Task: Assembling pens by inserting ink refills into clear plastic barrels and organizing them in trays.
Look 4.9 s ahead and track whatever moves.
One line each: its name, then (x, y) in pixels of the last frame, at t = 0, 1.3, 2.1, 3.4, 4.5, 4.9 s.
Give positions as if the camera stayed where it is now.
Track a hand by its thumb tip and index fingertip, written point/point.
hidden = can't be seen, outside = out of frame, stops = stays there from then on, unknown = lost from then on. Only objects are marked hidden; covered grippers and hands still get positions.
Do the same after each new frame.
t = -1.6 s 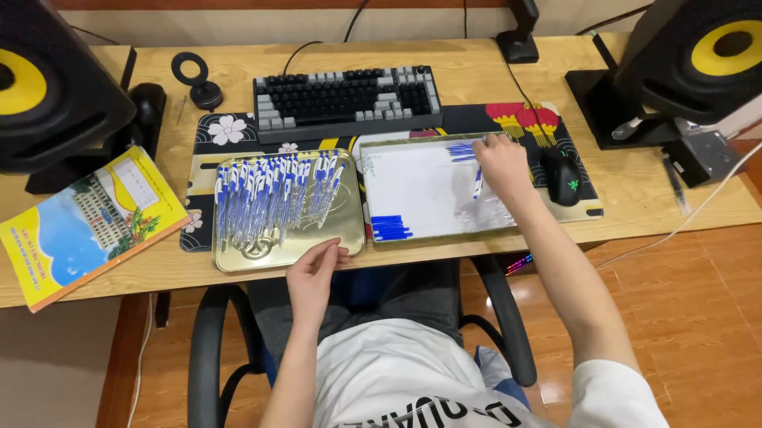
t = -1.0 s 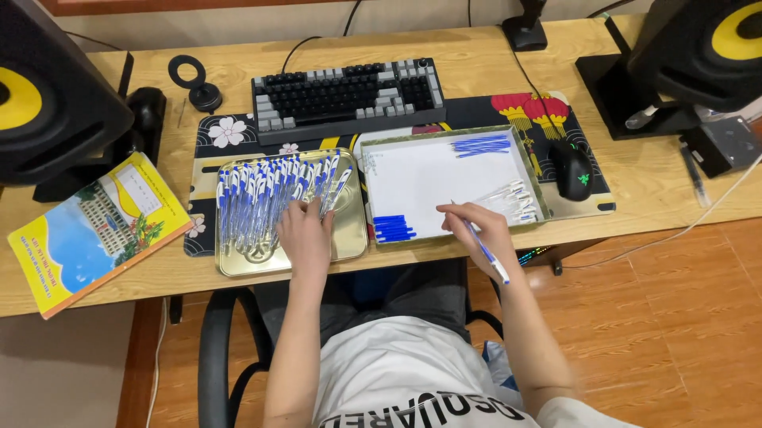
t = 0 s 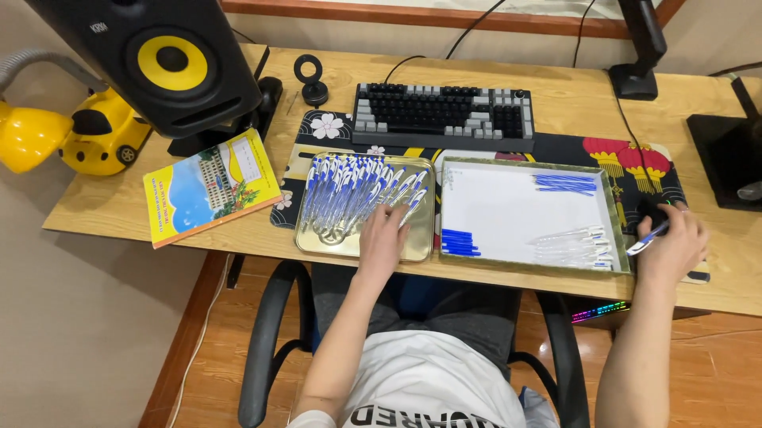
blue and white ballpoint pen: (648, 239) (644, 238) (638, 230) (655, 235) (664, 311) (520, 305)
clear pen barrel with white clip: (410, 208) (404, 199) (404, 246) (410, 251) (449, 282) (473, 239)
black computer mouse: (654, 216) (645, 215) (642, 208) (662, 215) (663, 228) (663, 228)
left hand: (405, 227)/(406, 205) (386, 233)/(400, 197) (392, 253)/(404, 246) (405, 261)/(410, 253) (450, 278)/(448, 266) (468, 241)/(474, 231)
right hand: (648, 221)/(660, 208) (639, 225)/(658, 205) (633, 214)/(652, 194) (650, 220)/(684, 205) (679, 253)/(664, 234) (486, 259)/(488, 253)

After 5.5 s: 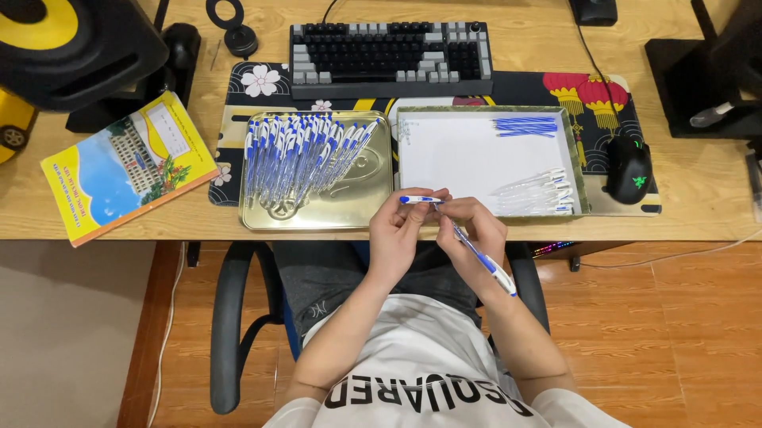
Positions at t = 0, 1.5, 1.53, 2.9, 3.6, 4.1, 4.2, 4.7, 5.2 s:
blue and white ballpoint pen: (483, 258) (444, 220) (444, 221) (580, 164) (531, 205) (435, 141) (445, 137) (529, 151) (563, 137)
clear pen barrel with white clip: (429, 201) (350, 199) (356, 216) (546, 180) hidden hidden hidden hidden hidden
thin blue ink refill: hidden hidden hidden (419, 183) (449, 190) (393, 177) (390, 175) (506, 100) (533, 135)
left hand: (428, 199)/(434, 190) (351, 198)/(345, 180) (347, 198)/(342, 181) (414, 215)/(420, 214) (431, 221)/(434, 219) (385, 214)/(389, 214) (382, 214)/(388, 213) (367, 200)/(372, 192) (341, 177)/(335, 160)
right hand: (444, 215)/(441, 209) (410, 195)/(413, 193) (408, 197)/(412, 193) (544, 136)/(540, 131) (479, 173)/(461, 166) (405, 142)/(412, 155) (414, 117)/(419, 131) (508, 104)/(507, 108) (568, 116)/(563, 104)

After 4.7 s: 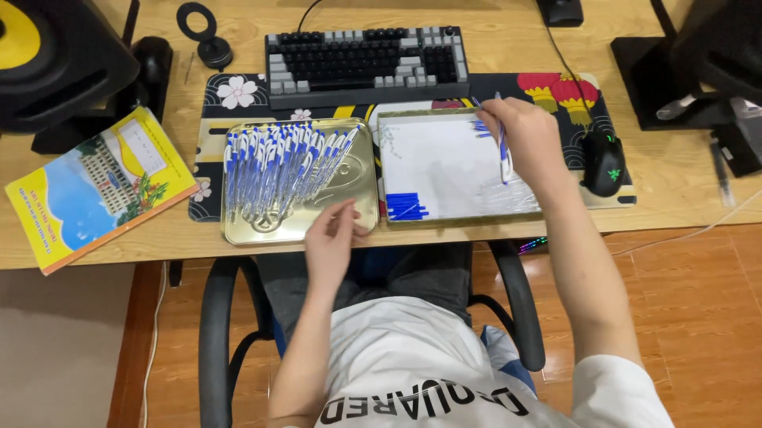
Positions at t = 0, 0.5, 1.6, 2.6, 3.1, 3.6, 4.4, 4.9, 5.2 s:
blue and white ballpoint pen: (504, 155) (536, 138) (600, 171) (599, 170) (596, 169) (616, 175) (448, 263) (435, 267) (504, 270)
clear pen barrel with white clip: (336, 159) (336, 159) (341, 166) (340, 214) (367, 237) (363, 247) (383, 215) (391, 230) (370, 225)
thin blue ink refill: (479, 106) (508, 138) stops
left hand: (349, 211)/(353, 203) (322, 189)/(315, 172) (332, 186)/(320, 179) (339, 233)/(341, 209) (371, 246)/(373, 231) (364, 241)/(369, 226) (382, 218)/(379, 202) (398, 226)/(396, 208) (387, 223)/(397, 203)
right hand: (481, 111)/(480, 114) (540, 118)/(534, 107) (592, 149)/(617, 136) (591, 149)/(614, 136) (591, 149)/(612, 132) (634, 141)/(641, 131) (396, 224)/(393, 218) (401, 225)/(400, 215) (471, 218)/(463, 214)

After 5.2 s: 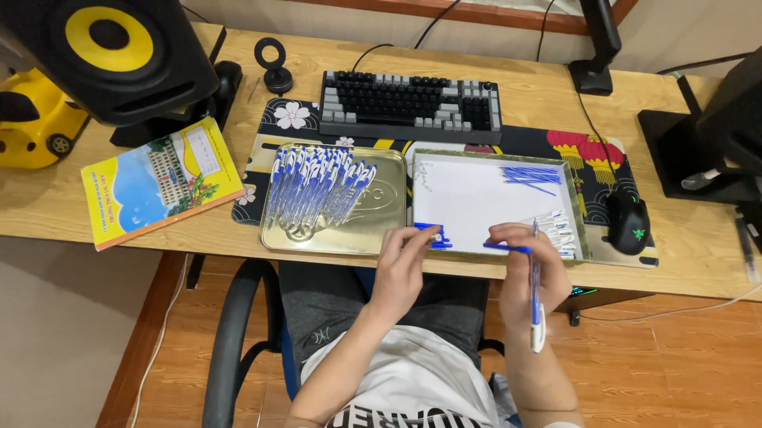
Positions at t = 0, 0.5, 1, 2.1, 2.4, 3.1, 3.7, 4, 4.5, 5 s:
blue and white ballpoint pen: (536, 295) (454, 260) (607, 229) (486, 295) (545, 278) (575, 244) (460, 178) (479, 245) (523, 197) (543, 205)
clear pen barrel with white clip: (411, 241) (368, 223) (360, 244) (473, 257) (519, 225) (544, 217) hidden hidden hidden hidden
thin blue ink refill: hidden hidden hidden hidden (467, 262) (454, 245) (432, 237) (417, 231) (513, 173) hidden
blue plastic pen plunger: (506, 247) (424, 237) (430, 239) hidden hidden hidden hidden hidden hidden hidden
black computer mouse: (627, 222) (627, 222) (614, 208) (631, 218) stops
left hand: (424, 243)/(437, 226) (371, 231)/(363, 206) (357, 231)/(354, 208) (432, 257)/(438, 257) (449, 273)/(457, 273) (434, 267)/(441, 266) (414, 262)/(422, 263) (405, 256)/(414, 257) (349, 222)/(351, 210) (351, 215)/(346, 200)
right hand: (509, 244)/(501, 239) (423, 242)/(421, 234) (597, 209)/(616, 196) (455, 255)/(452, 249) (507, 226)/(499, 223) (550, 217)/(546, 212) (434, 167)/(443, 176) (431, 230)/(417, 229) (519, 173)/(524, 173) (535, 191)/(546, 186)

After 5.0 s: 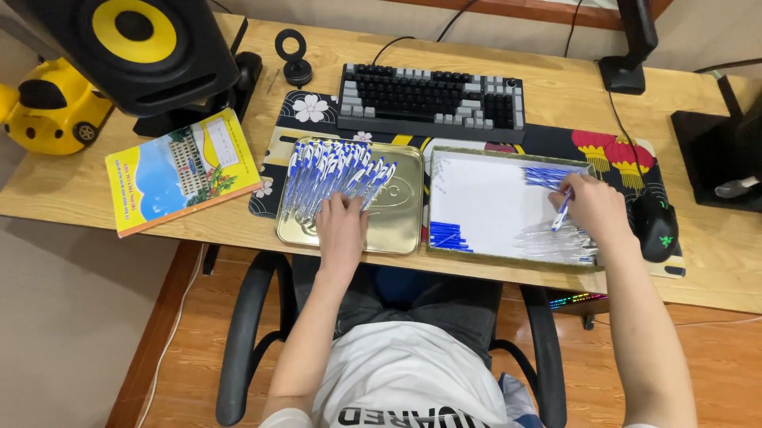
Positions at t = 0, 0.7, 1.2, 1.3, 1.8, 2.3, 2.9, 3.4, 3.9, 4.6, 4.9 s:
blue and white ballpoint pen: (562, 210) (540, 218) (513, 270) (518, 277) (510, 320) (500, 327) (495, 317) (488, 319) (512, 336) (535, 310) (536, 306)
clear pen barrel with white clip: (377, 187) (395, 197) (444, 249) (450, 261) (438, 289) (464, 264) (458, 261) (452, 260) (454, 276) (506, 258) (508, 253)
left hand: (364, 214)/(360, 198) (384, 218)/(380, 207) (420, 256)/(426, 247) (427, 265)/(435, 256) (452, 288)/(462, 275) (439, 260)/(442, 253) (439, 264)/(440, 255) (439, 262)/(440, 252) (422, 262)/(439, 252) (452, 228)/(462, 216) (458, 244)/(455, 243)
right hand: (555, 196)/(566, 191) (528, 193)/(524, 186) (475, 232)/(467, 223) (482, 243)/(474, 241) (486, 270)/(468, 257) (460, 281)/(462, 276) (457, 272)/(455, 266) (454, 275)/(450, 265) (498, 293)/(476, 275) (501, 265)/(504, 259) (504, 262)/(507, 256)

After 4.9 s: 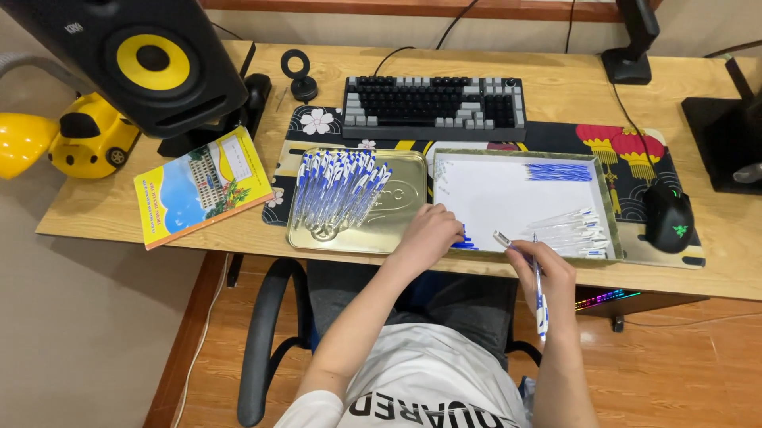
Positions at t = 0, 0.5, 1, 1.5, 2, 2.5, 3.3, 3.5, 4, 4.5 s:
blue and white ballpoint pen: (539, 295) (517, 292) (534, 289) (562, 289) (579, 221) (565, 231) (463, 194) (469, 190) (490, 259) (565, 198)
clear pen barrel with white clip: (508, 244) (489, 256) (500, 231) (535, 230) (562, 198) (544, 207) (533, 205) stops
thin blue ink refill: hidden hidden hidden (491, 261) (485, 254) (478, 249) (458, 242) (457, 241) (448, 230) (552, 171)
left hand: (463, 240)/(460, 239) (475, 255)/(489, 234) (472, 251)/(474, 238) (480, 275)/(487, 262) (473, 273)/(478, 265) (466, 272)/(473, 264) (453, 267)/(459, 258) (451, 266)/(459, 259) (450, 259)/(458, 252) (371, 269)/(406, 260)
right hand: (505, 252)/(508, 247) (485, 262)/(485, 251) (513, 246)/(502, 236) (520, 232)/(517, 231) (573, 201)/(565, 194) (550, 204)/(546, 197) (436, 186)/(444, 202) (444, 181)/(449, 194) (443, 236)/(439, 234) (555, 180)/(553, 174)

